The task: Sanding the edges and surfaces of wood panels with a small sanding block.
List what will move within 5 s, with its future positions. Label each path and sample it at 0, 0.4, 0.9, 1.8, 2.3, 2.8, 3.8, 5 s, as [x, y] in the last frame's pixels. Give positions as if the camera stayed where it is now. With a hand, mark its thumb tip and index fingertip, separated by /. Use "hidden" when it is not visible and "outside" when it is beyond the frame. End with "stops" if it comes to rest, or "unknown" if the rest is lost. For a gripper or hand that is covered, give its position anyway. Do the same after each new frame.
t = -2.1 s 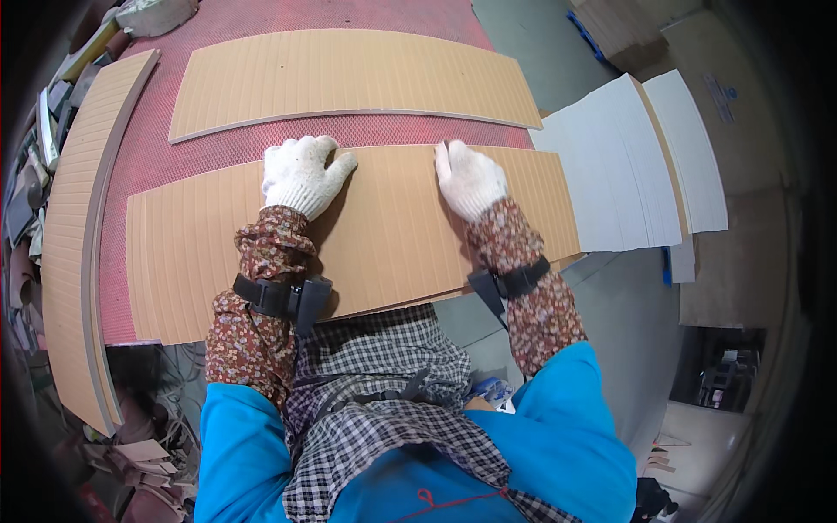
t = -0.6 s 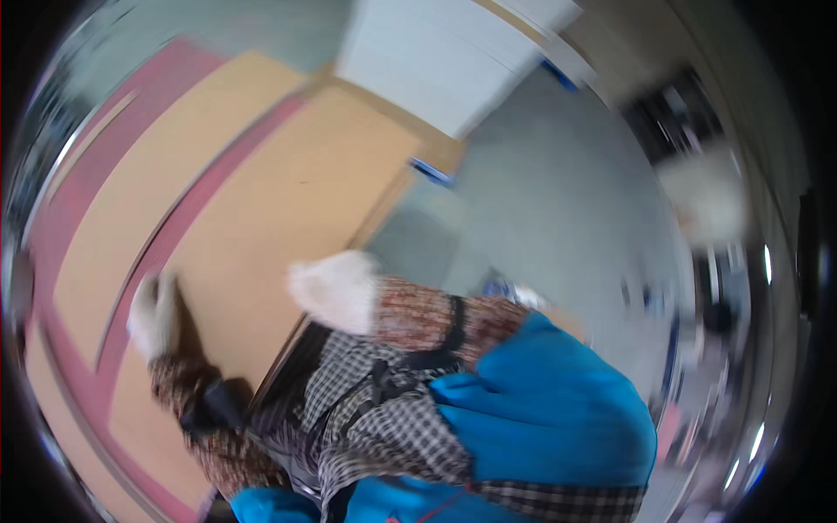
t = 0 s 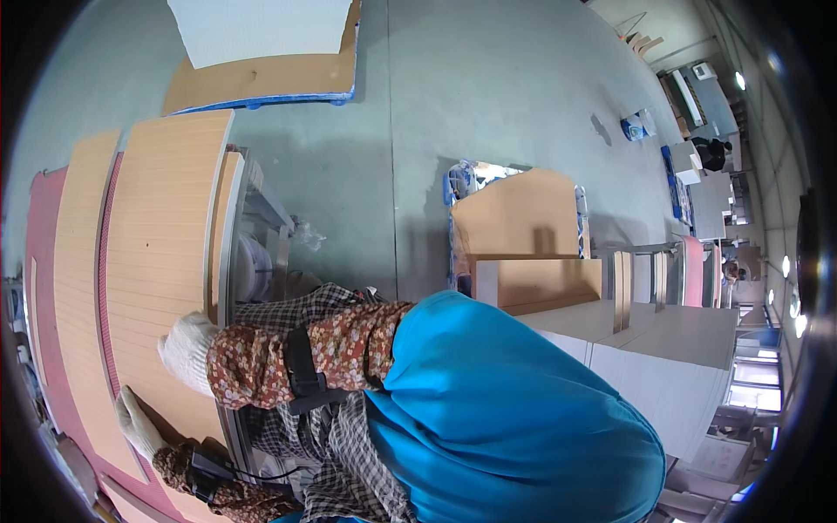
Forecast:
small sanding block: [173, 333] [160, 342] [185, 328] [102, 290] [185, 307] [231, 319] [124, 297] [144, 318]
curved grooved wood panel: [160, 303] [160, 303] [167, 353] [186, 363] [181, 357] [184, 352] [188, 356] [187, 358]
left hand: [122, 390]/[129, 385] [121, 394]/[127, 391] [131, 389]/[133, 392] [133, 372]/[138, 377] stops
right hand: [203, 372]/[188, 349] [202, 381]/[185, 353] [201, 335]/[207, 326] [105, 298]/[117, 280] [189, 315]/[205, 301] [236, 329]/[250, 317] [127, 307]/[139, 287] [148, 331]/[159, 310]

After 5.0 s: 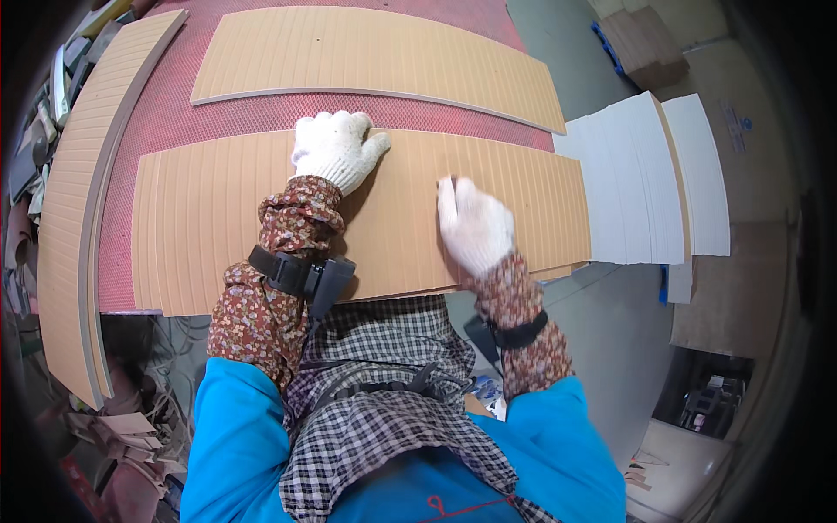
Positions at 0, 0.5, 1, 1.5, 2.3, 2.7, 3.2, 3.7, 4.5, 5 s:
small sanding block: [450, 182] [445, 138] [452, 295] [444, 279] [434, 149] [445, 283] [433, 287] [426, 115] [436, 289] [422, 286]
right hand: [443, 189]/[454, 200] [440, 147]/[450, 157] [442, 304]/[455, 315] [440, 291]/[447, 292] [425, 158]/[438, 169] [436, 288]/[448, 303] [427, 298]/[434, 291] [417, 120]/[431, 134] [428, 294]/[441, 307] [417, 293]/[425, 295]

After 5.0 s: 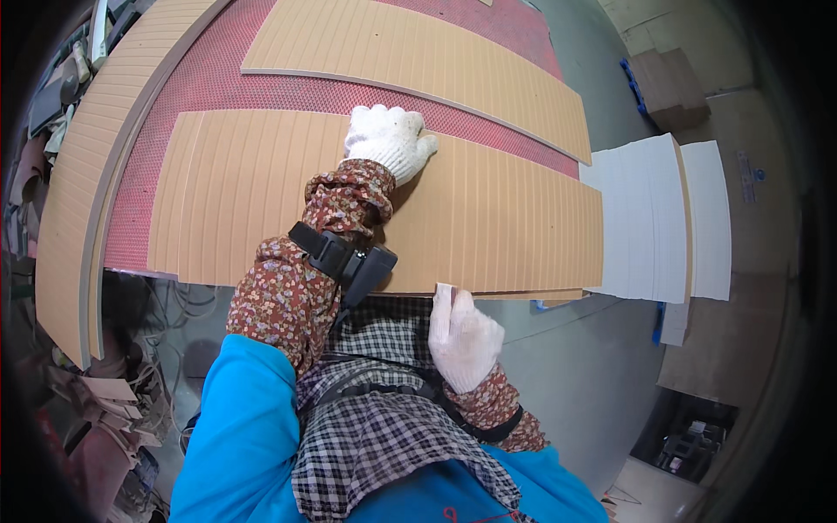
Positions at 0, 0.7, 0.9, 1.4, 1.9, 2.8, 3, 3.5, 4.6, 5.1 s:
small sanding block: [446, 290] [452, 114] [450, 172] [437, 282] [421, 270] [484, 260] [497, 263] [492, 278] [498, 135] [495, 288]
curved grooved wood panel: [413, 211] [411, 214] [410, 214] [416, 207] [446, 200] [490, 207] [503, 209] [492, 207] stops
left hand: [433, 141]/[409, 140] [421, 140]/[409, 141] [421, 137]/[409, 138] [418, 136]/[405, 136] [194, 188]/[166, 179] [261, 214]/[233, 193] [281, 214]/[255, 190] [291, 214]/[271, 178] stops
right hand: [441, 297]/[447, 299] [445, 122]/[454, 136] [445, 176]/[452, 193] [430, 285]/[442, 303] [416, 278]/[426, 293] [480, 270]/[484, 275] [492, 272]/[498, 275] [488, 286]/[492, 287] [494, 140]/[500, 156] [487, 292]/[494, 305]

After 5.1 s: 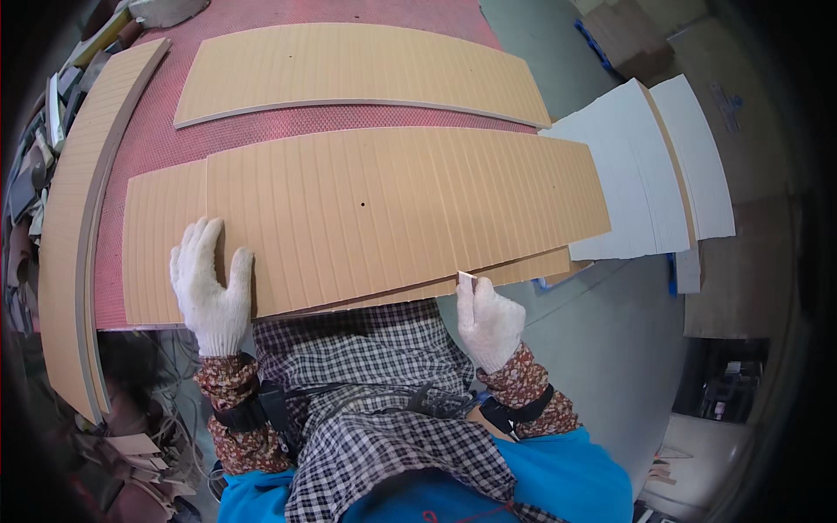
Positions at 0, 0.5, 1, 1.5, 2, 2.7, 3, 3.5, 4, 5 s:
small sanding block: [467, 280] [455, 275] [426, 135] [426, 127] [458, 274] [436, 220] [410, 109] [429, 192] [440, 284] [386, 105]
right hand: [458, 286]/[471, 298] [449, 282]/[460, 292] [425, 140]/[436, 156] [421, 130]/[435, 144] [450, 284]/[463, 293] [431, 227]/[447, 241] [404, 113]/[422, 128] [424, 203]/[439, 213] [432, 290]/[446, 300] [388, 122]/[393, 129]

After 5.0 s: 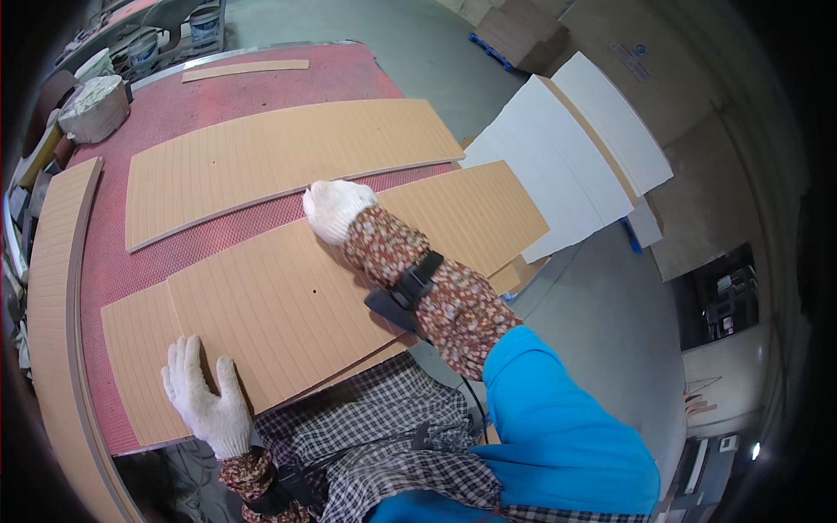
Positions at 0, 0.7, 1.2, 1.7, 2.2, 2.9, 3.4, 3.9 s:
small sanding block: [309, 190] [376, 304] [386, 347] [342, 264] [311, 191] [389, 344] [371, 337] [300, 197]
curved grooved wood panel: [379, 261] [376, 266] [372, 269] [369, 274] [365, 276] [365, 273] [362, 273] [359, 278]
right hand: [315, 206]/[321, 210] [372, 315]/[389, 322] [382, 353]/[401, 361] [339, 273]/[355, 276] [306, 198]/[324, 208] [383, 354]/[396, 353] [368, 346]/[385, 349] [294, 204]/[313, 209]

